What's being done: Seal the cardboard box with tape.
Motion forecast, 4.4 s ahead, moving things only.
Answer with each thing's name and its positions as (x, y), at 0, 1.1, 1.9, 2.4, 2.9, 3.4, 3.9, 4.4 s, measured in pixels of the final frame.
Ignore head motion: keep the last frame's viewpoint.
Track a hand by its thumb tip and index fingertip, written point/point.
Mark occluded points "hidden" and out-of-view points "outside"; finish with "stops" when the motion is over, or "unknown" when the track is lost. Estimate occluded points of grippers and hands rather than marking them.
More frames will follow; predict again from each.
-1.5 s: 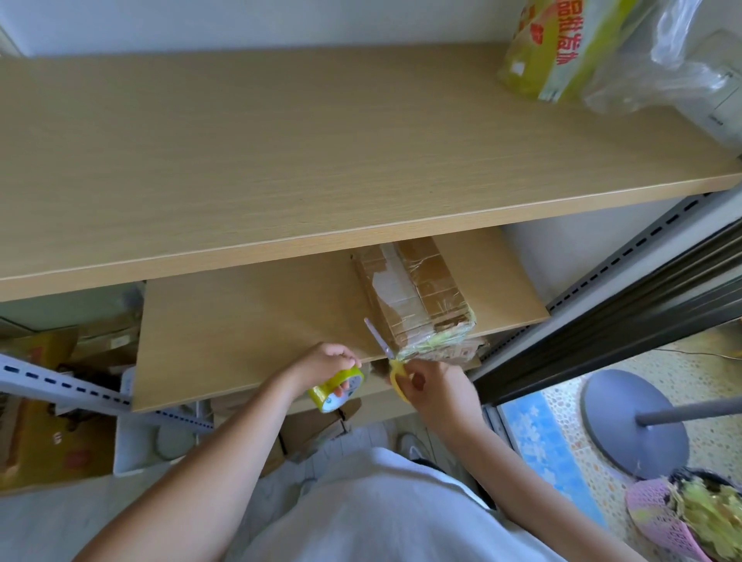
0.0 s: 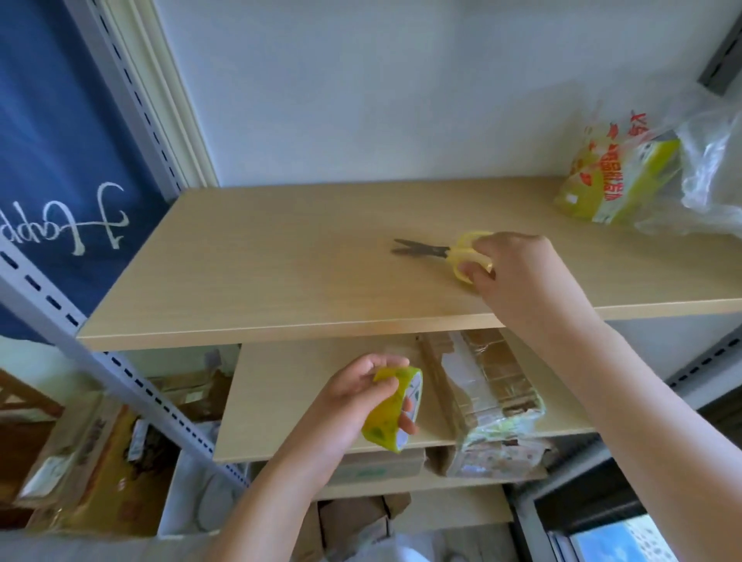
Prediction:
yellow-green tape roll: (393, 408) (331, 387) (342, 386) (330, 387) stops
taped cardboard box with red lettering: (481, 385) (481, 385) (481, 385) (486, 384) (490, 383) (484, 384) (468, 386) (447, 404)
left hand: (394, 381)/(406, 368) (355, 334)/(356, 341) (324, 390)/(334, 395) (465, 388)/(460, 422) (474, 395)/(465, 429) (457, 418)/(446, 419) (436, 389)/(428, 402) (400, 407)/(379, 414)
right hand: (466, 261)/(474, 259) (329, 314)/(342, 306) (521, 386)/(513, 389) (515, 387)/(528, 398) (506, 397)/(519, 404) (491, 424)/(511, 426) (504, 348)/(518, 345) (506, 408)/(511, 398)

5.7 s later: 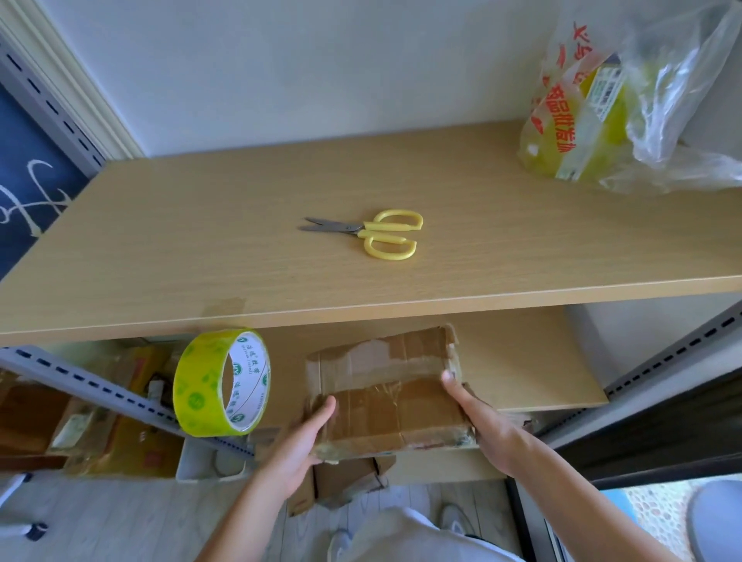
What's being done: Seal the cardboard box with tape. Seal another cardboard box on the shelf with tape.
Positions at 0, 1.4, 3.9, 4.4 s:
yellow-handled scissors: (366, 231) (366, 231) (366, 231) (378, 251)
taped cardboard box with red lettering: (388, 392) (410, 394) (321, 358) (321, 358)
left hand: (335, 392)/(326, 386) (357, 396)/(347, 382) (241, 400)/(231, 390) (239, 447)/(244, 434)
right hand: (443, 367)/(438, 377) (467, 369)/(449, 362) (338, 355)/(324, 358) (365, 273)/(380, 247)

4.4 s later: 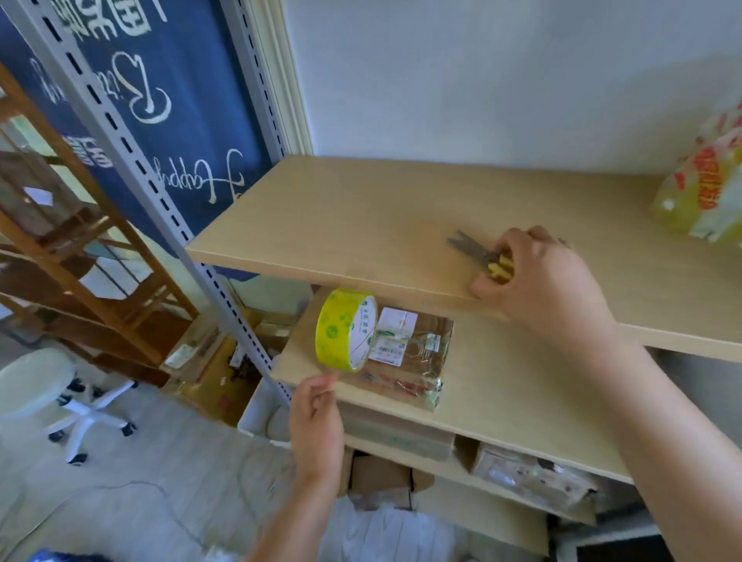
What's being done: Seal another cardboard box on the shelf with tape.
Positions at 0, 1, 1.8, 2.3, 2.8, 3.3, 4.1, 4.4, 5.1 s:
yellow-handled scissors: (493, 261) (578, 441) (587, 420) stops
yellow-green tape roll: (347, 330) (347, 330) (347, 330) (347, 330) (347, 330) (347, 330) (347, 330) (346, 321) (325, 312)
torn cardboard box with purple print: (533, 477) (531, 480) (521, 482) (518, 476) (526, 468) (539, 469) hidden hidden hidden
left hand: (329, 393)/(337, 382) (505, 460)/(513, 452) (503, 473)/(511, 440) (526, 506)/(528, 477) (555, 529)/(553, 486) (540, 518)/(498, 466) (283, 459)/(288, 445) (322, 293)/(340, 303) (364, 303)/(352, 306)
right hand: (478, 275)/(495, 257) (578, 439)/(577, 436) (594, 422)/(582, 406) (536, 511)/(579, 484) (570, 518)/(565, 505) (539, 516)/(570, 498) (488, 529)/(472, 513) (390, 322)/(393, 334) (347, 276)/(349, 293)

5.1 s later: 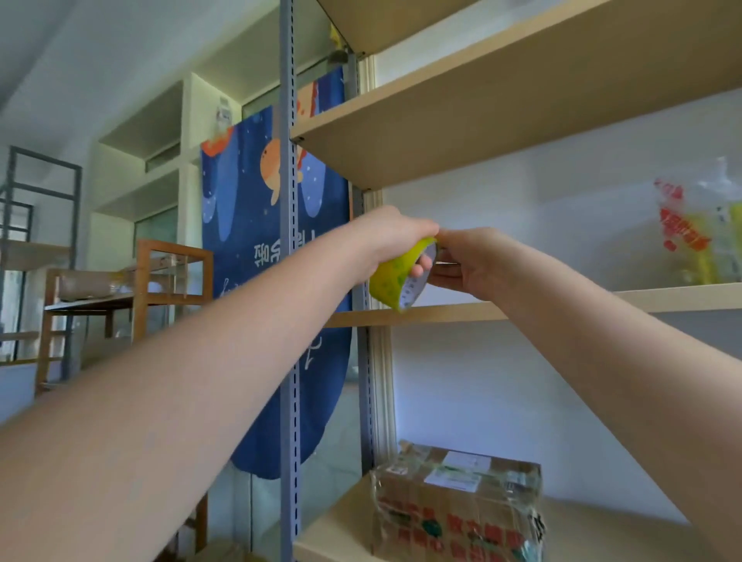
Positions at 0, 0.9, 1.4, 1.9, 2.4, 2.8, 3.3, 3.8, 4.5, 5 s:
yellow-green tape roll: (402, 275) outside outside outside outside outside outside outside outside outside
left hand: (434, 227)/(424, 252) outside outside outside outside outside outside outside outside outside
right hand: (421, 240)/(422, 248) outside outside outside outside outside outside outside outside outside

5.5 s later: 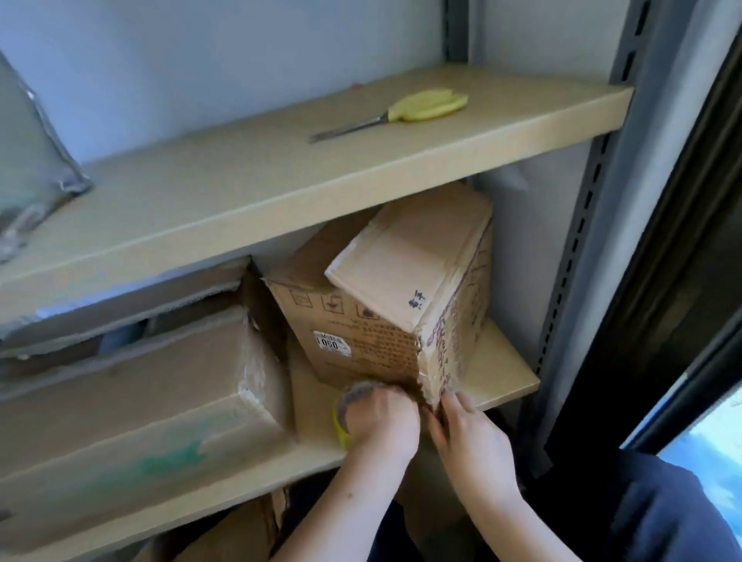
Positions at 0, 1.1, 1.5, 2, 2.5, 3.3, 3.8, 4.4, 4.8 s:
yellow-handled scissors: (394, 114) (405, 140) (442, 285) (502, 451) (479, 456) (404, 458) (417, 486) (407, 449) (405, 445)
yellow-green tape roll: (362, 411) (385, 475) (385, 475) (385, 475) (400, 495) (405, 445) (400, 435) (415, 427) (407, 422)
left hand: (388, 407)/(381, 409) (358, 129)/(355, 131) (371, 328)/(376, 324) (435, 470)/(397, 447) (378, 444)/(372, 442) (406, 404)/(386, 385) (393, 421)/(392, 397) (393, 401)/(391, 396) (387, 403)/(383, 391)
right hand: (421, 424)/(432, 410) (433, 101)/(420, 93) (495, 306)/(476, 271) (492, 481)/(520, 499) (469, 488)/(485, 501) (386, 476)/(387, 479) (416, 506)/(427, 521) (409, 465)/(396, 464) (400, 462)/(405, 478)

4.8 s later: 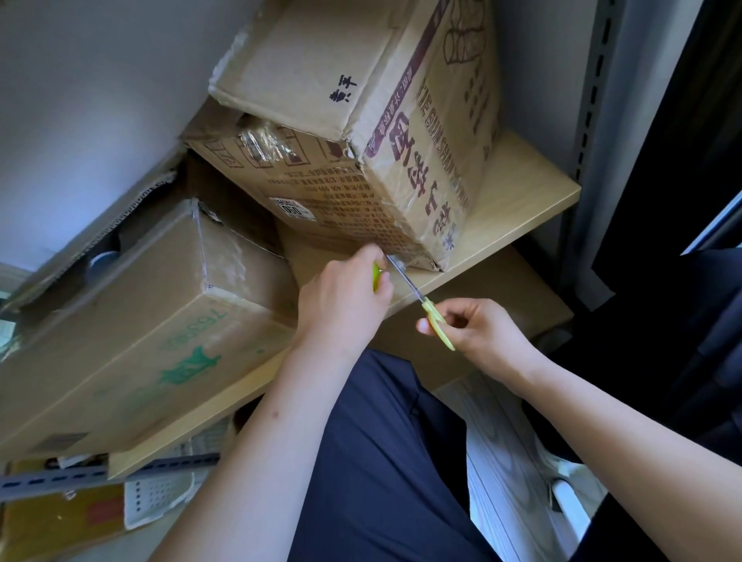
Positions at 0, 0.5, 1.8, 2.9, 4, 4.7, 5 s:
yellow-handled scissors: (425, 304) (416, 308) (438, 281) outside outside hidden hidden
yellow-green tape roll: (365, 277) (336, 289) (280, 298) hidden (225, 499) (196, 263) (195, 245)
torn cardboard box with purple print: (359, 127) (359, 127) (359, 127) (359, 127) (359, 127) (359, 127) (336, 94)
left hand: (385, 265)/(379, 254) (359, 275)/(353, 279) (348, 262)/(346, 266) outside/(42, 86) (429, 333)/(384, 303) (363, 216)/(337, 257) (362, 212)/(334, 256)
right hand: (413, 322)/(423, 335) (402, 323)/(434, 339) (411, 286)/(449, 324) unknown

